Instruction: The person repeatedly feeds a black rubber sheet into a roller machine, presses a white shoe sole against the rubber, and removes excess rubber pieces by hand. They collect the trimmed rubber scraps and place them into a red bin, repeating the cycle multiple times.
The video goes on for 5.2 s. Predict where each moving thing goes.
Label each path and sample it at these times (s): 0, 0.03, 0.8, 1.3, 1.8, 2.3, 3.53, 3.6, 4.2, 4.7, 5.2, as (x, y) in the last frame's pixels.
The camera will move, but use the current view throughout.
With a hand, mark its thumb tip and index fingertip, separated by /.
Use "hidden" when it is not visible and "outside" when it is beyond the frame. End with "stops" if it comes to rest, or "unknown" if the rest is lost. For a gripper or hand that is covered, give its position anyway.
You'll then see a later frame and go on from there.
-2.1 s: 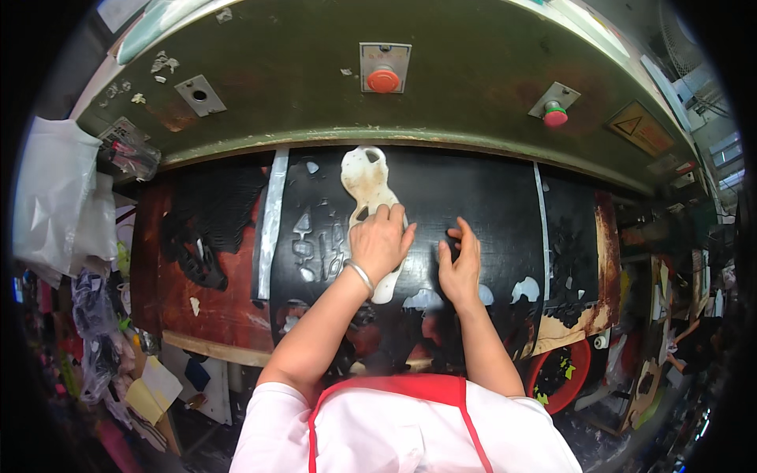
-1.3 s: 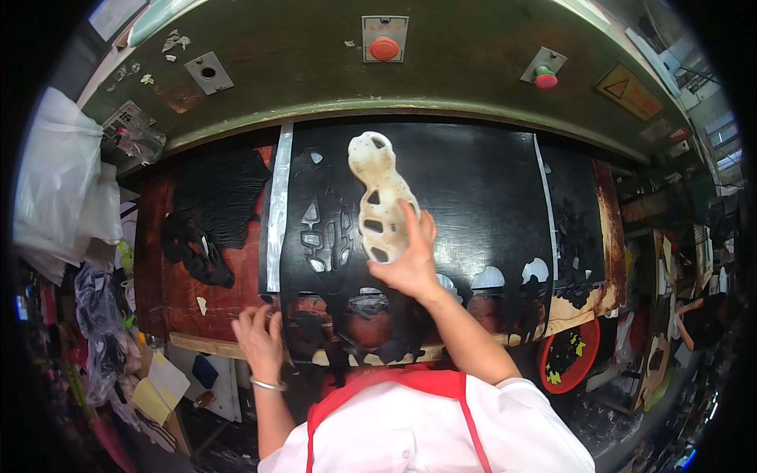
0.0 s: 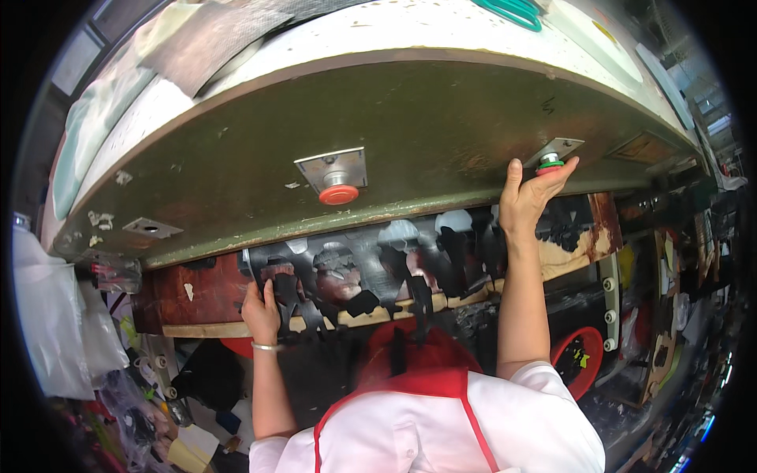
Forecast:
white sole-shaped cutting die: hidden hidden (404, 220) (418, 271) (514, 291) (464, 252) (444, 201) (444, 201) (446, 241) (513, 272) (519, 278)
black rubber sheet: (378, 254) (379, 256) (399, 266) (402, 308) (396, 319) (394, 304) (387, 251) (386, 254) (402, 305) (409, 323) (414, 319)
white plastic cutting board: (378, 236) (376, 238) (393, 237) (398, 272) (396, 283) (392, 270) (379, 222) (379, 222) (392, 254) (388, 264) (388, 264)
worn red wooden sliding table: (378, 266) (378, 268) (390, 267) (388, 299) (384, 308) (386, 296) (383, 251) (383, 250) (397, 285) (397, 292) (397, 292)
left hand: (269, 283)/(263, 293) (268, 281)/(261, 290) (263, 332)/(272, 339) (286, 399)/(292, 396) (289, 414)/(295, 414) (284, 394)/(289, 394) (250, 297)/(254, 307) (251, 302)/(256, 312) (285, 339)/(269, 321) (320, 373)/(305, 354) (318, 365)/(302, 345)
right hand: (508, 159)/(572, 158) (508, 162)/(572, 160) (533, 271)/(539, 263) (422, 342)/(450, 287) (494, 369)/(532, 325) (462, 313)/(489, 274) (518, 255)/(517, 257) (518, 261)/(516, 263) (447, 310)/(475, 262) (515, 341)/(541, 293) (519, 342)/(546, 304)

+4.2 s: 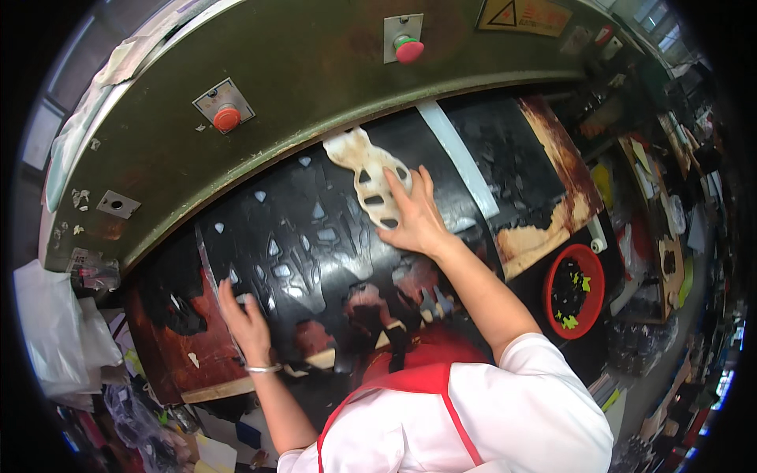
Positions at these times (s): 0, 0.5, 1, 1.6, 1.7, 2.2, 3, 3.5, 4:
white sole-shaped cutting die: (375, 175) (442, 177) (452, 183) (423, 167) (417, 165) (410, 153) (400, 136) (404, 162) (571, 243)
black rubber sheet: (345, 242) (357, 260) (362, 255) (336, 246) (336, 246) (321, 215) (324, 205) (334, 243) (354, 257)
white plastic cutting board: (341, 213) (342, 226) (342, 226) (342, 226) (342, 226) (328, 214) (322, 205) (325, 220) (351, 224)
worn red wooden sliding table: (355, 242) (360, 251) (360, 251) (360, 251) (360, 251) (348, 237) (348, 226) (361, 238) (375, 246)
left hand: (244, 300)/(226, 285) (282, 330)/(264, 312) (277, 321)/(260, 303) (224, 348)/(212, 337) (229, 358)/(219, 349) (220, 301)/(220, 299) (207, 283)/(210, 288) (204, 336)/(211, 335) (233, 321)/(223, 310)
right hand: (385, 232)/(391, 172) (455, 234)/(469, 179) (470, 242)/(483, 192) (437, 212)/(467, 174) (430, 203)/(459, 167) (379, 91)/(436, 64) (434, 167)/(438, 178) (430, 167)/(447, 162) (501, 224)/(525, 186)

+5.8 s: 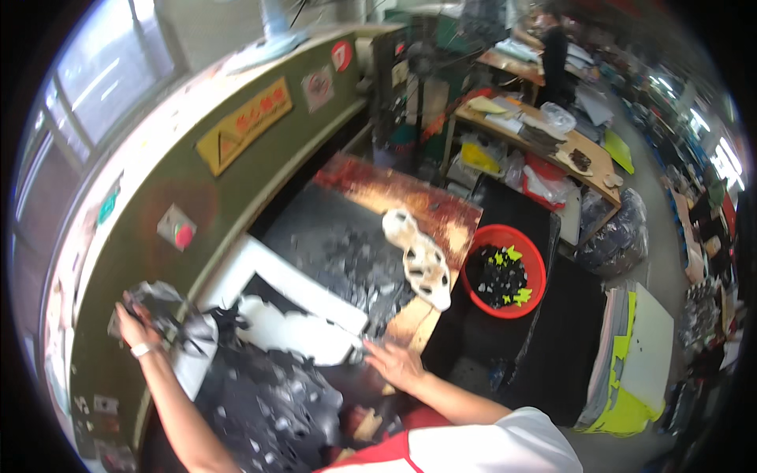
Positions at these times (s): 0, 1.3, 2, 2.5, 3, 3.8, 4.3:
black rubber sheet: (272, 396) (272, 396) (272, 396) (272, 396) (272, 396) (272, 396) (283, 418)
black rubber cutout piece: (282, 384) (226, 352) (82, 342) hidden hidden hidden hidden
black rubber cutout piece: (266, 426) (266, 426) (266, 426) (280, 409) (135, 350) hidden hidden
black rubber cutout piece: (270, 442) (270, 442) (270, 442) (270, 442) (270, 442) (267, 439) (261, 427)
left hand: (119, 300)/(127, 290) (169, 345)/(182, 338) unknown
right hand: (368, 358)/(364, 339) (349, 378)/(339, 350) (352, 374)/(340, 352) (322, 403)/(345, 426) (356, 437)/(348, 420) (314, 465)/(321, 467) outside

